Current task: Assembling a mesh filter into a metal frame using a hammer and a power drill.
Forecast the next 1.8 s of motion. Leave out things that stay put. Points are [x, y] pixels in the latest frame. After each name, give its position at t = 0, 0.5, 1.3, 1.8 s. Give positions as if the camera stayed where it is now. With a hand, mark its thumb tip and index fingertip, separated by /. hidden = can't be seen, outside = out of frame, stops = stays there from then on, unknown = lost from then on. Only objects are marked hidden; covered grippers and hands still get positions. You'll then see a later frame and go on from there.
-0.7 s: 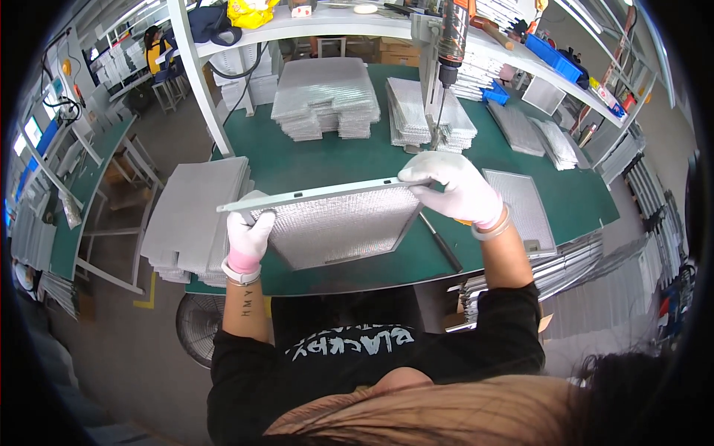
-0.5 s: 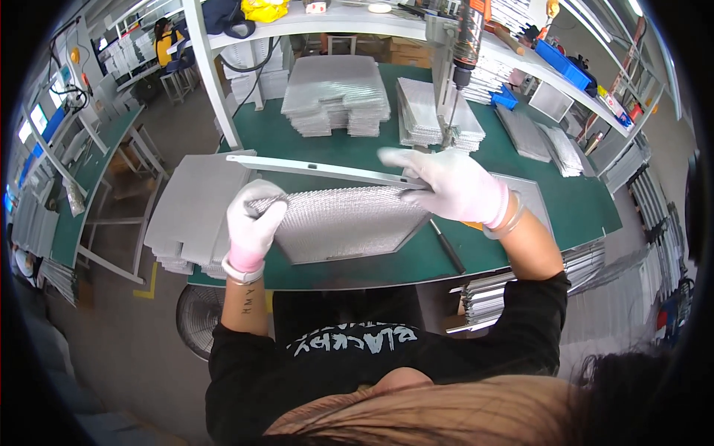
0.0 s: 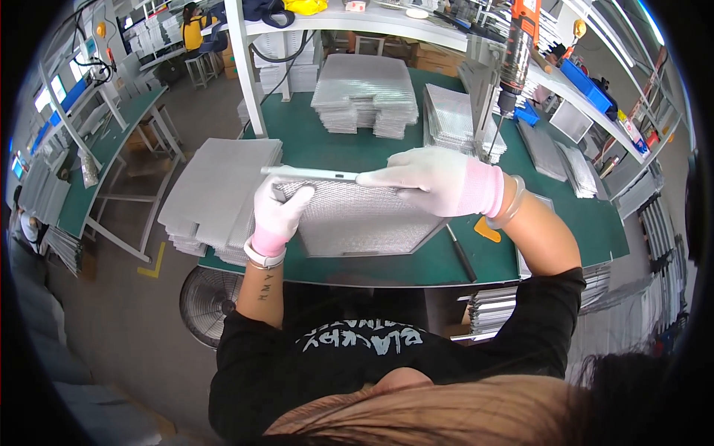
left hand: [310, 189]/[306, 180] [311, 181]/[272, 159] [294, 178]/[281, 160] [295, 182]/[289, 171]
right hand: [405, 196]/[379, 182] [374, 187]/[334, 167] [368, 187]/[329, 164] [360, 186]/[326, 167]

